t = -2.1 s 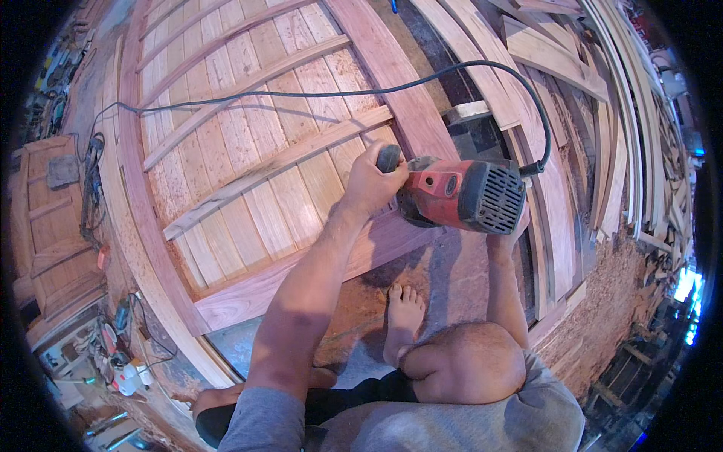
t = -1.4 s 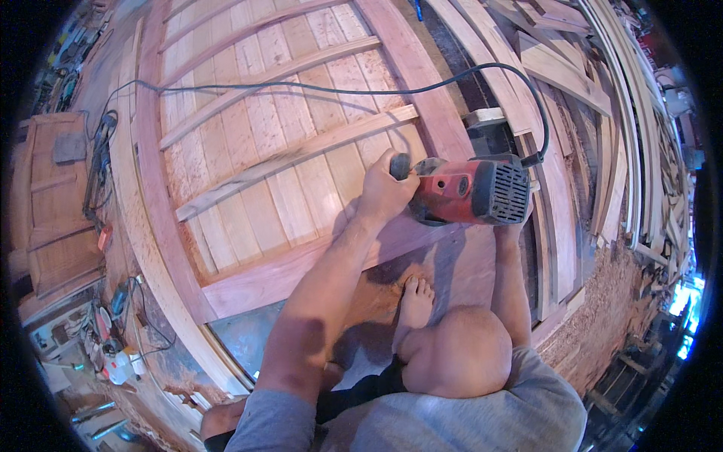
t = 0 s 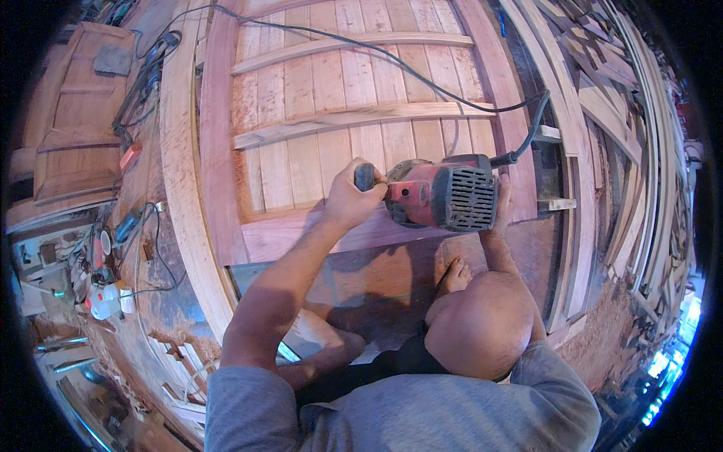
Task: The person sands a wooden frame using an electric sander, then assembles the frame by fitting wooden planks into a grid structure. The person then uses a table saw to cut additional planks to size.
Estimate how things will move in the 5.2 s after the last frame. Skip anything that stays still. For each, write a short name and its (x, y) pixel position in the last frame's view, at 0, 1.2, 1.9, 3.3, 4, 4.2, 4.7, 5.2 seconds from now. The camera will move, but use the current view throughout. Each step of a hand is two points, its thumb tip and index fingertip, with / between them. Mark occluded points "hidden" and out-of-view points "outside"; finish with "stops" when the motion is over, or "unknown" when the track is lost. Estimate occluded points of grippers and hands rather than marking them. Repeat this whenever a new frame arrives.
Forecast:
red electric router: (438, 195) (367, 208) (304, 216) (237, 223) (231, 225) (231, 221) (255, 185) (129, 340)
left hand: (382, 185)/(377, 180) (317, 220)/(305, 209) (267, 235)/(257, 227) (208, 247)/(203, 243) (203, 243)/(199, 240) (206, 240)/(203, 239) (217, 212)/(209, 208) (142, 362)/(119, 350)
right hand: (504, 176)/(489, 190) (430, 161)/(424, 173) (357, 151)/(351, 173) (269, 159)/(272, 176) (260, 165)/(259, 168) (257, 168)/(252, 163) (302, 114)/(297, 121) (489, 98)/(444, 95)

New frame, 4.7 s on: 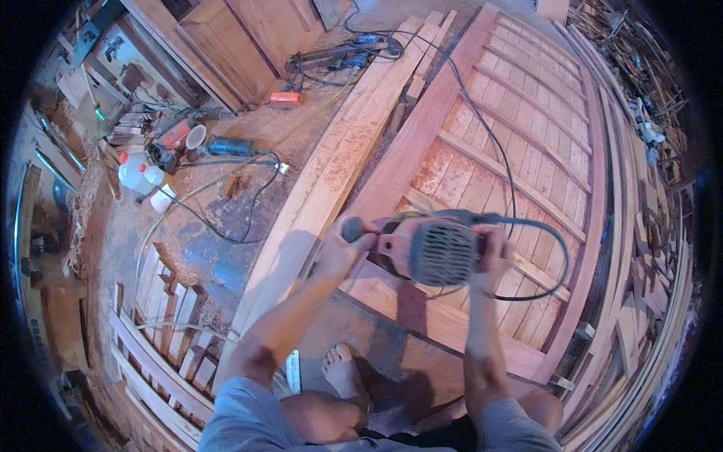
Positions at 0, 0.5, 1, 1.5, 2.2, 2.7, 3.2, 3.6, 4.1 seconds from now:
red electric router: (424, 249) (325, 334) (164, 444) (106, 354) (121, 194) (101, 226) (74, 368) (96, 423) outside
left hand: (373, 239)/(368, 230) (293, 358)/(271, 329) outside/(147, 450) (94, 361)/(91, 356) (125, 207)/(121, 204) (89, 234)/(88, 235) unknown
right hand: (493, 230)/(483, 230) (590, 299)/(567, 280) outside (420, 242)/(423, 242) (347, 210)/(378, 209) (368, 321)/(410, 328) outside (498, 390)/(505, 382) (619, 151)/(623, 171)

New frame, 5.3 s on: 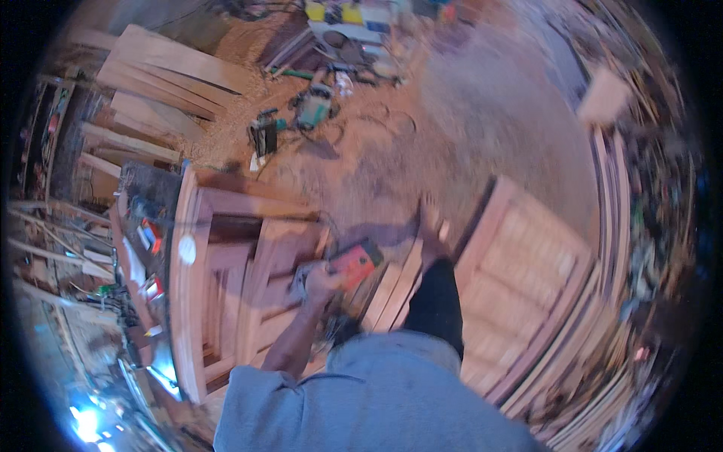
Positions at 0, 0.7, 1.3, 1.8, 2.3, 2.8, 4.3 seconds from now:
red electric router: (345, 268) (346, 183) (329, 180) stops
long pale wooden plank: (401, 288) (401, 288) (401, 288) (401, 288) (401, 288) (383, 344) (401, 310)
left hand: (345, 278)/(331, 274) (326, 167)/(318, 168) (374, 273)/(368, 280) (503, 250)/(504, 255) (493, 236)/(492, 241) (502, 246)/(502, 252) (488, 234)/(488, 239)
right hand: (455, 355)/(457, 354) (425, 208)/(428, 203) (460, 160)/(462, 155) (409, 187)/(405, 179) (403, 274)/(392, 273) (396, 289)/(389, 290) (399, 270)/(389, 269)

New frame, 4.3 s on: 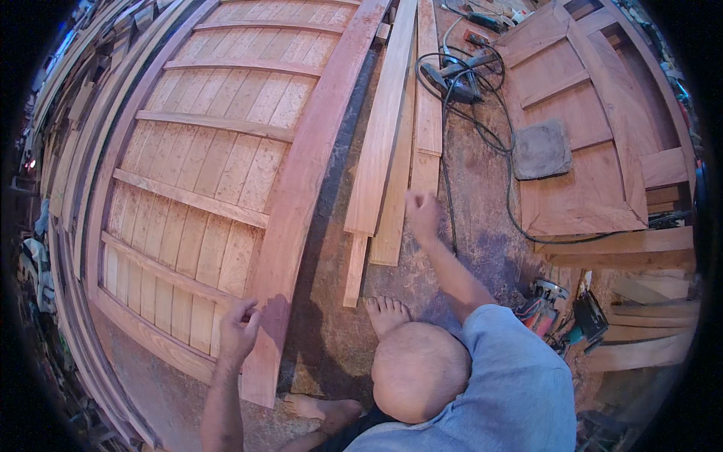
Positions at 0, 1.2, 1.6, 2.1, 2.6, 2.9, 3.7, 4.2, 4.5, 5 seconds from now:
pale yellowish wooden plank: (393, 186) (312, 182) (288, 174) (250, 158) (278, 145) (277, 140) (277, 142) (278, 143) (268, 166) (260, 232)
long pale wooden plank: (380, 124) (380, 124) (362, 109) (336, 89) (383, 110) stops
left hand: (257, 314)/(254, 302) (260, 359)/(251, 362) (245, 400)/(238, 403) (228, 345)/(221, 354) (239, 323)/(231, 333) (239, 322)/(231, 332) (238, 323)/(228, 332) (238, 318)/(230, 329) (244, 315)/(236, 323) (237, 307)/(235, 321)
right hand: (403, 196)/(418, 194) (347, 200)/(352, 205) (287, 204)/(292, 199) (285, 209)/(299, 198) (281, 183)/(293, 186) (279, 183)/(288, 183) (278, 183)/(286, 183) (276, 186)/(290, 191) (244, 242)/(251, 233) (249, 250)/(257, 221)

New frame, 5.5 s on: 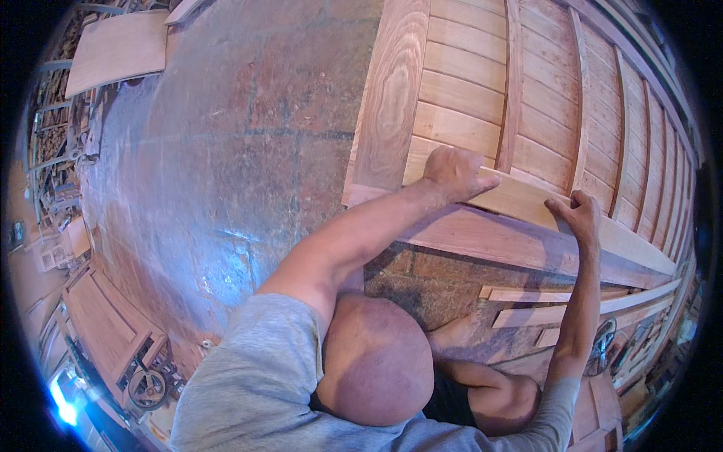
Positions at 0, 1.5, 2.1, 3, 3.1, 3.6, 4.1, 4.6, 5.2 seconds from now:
pale yellowish wooden plank: (542, 206) (541, 213) (537, 209) (563, 209) (573, 213) (606, 231) (650, 206) stops
long pale wooden plank: (604, 307) (604, 307) (604, 307) (604, 307) (604, 307) (604, 307) (595, 278) (595, 245) (595, 243)
left hand: (495, 182)/(470, 172) (476, 226)/(488, 180) (441, 225)/(440, 168) (400, 186)/(406, 142) (403, 182)/(405, 140) (402, 176)/(404, 140) (473, 237)/(489, 201) (333, 176)/(319, 164) (248, 225)/(253, 191)
right hand: (549, 201)/(571, 211) (536, 208)/(549, 211) (534, 213)/(547, 218) (535, 210)/(543, 209) (534, 221)/(541, 223) (559, 281)/(558, 295) (564, 261)/(564, 277) (579, 255)/(568, 255) (559, 302)/(550, 304)

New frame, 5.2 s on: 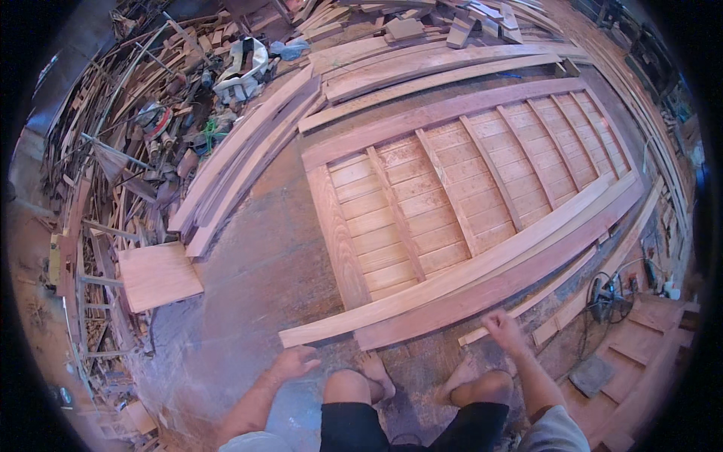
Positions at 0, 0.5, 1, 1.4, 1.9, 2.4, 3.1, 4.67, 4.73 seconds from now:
light tan wooden plank: (435, 81) (435, 81) (435, 81) (435, 81) (435, 81) (419, 83) (465, 150) (434, 157) (429, 160)
left hand: (317, 364)/(312, 350) (261, 435)/(265, 435) (173, 317)/(179, 322) (205, 175)/(207, 175) (314, 135)/(316, 120) (318, 121)/(316, 119) (349, 176)/(347, 180) (336, 182)/(354, 164) (337, 182)/(357, 166)
right hand: (484, 323)/(488, 325) (417, 404)/(443, 387) (304, 281)/(332, 283) (289, 165)/(302, 181) (387, 169)/(393, 180) (356, 152)/(357, 160) (368, 167)/(378, 178) (373, 155)/(379, 164) (378, 153)/(381, 162)

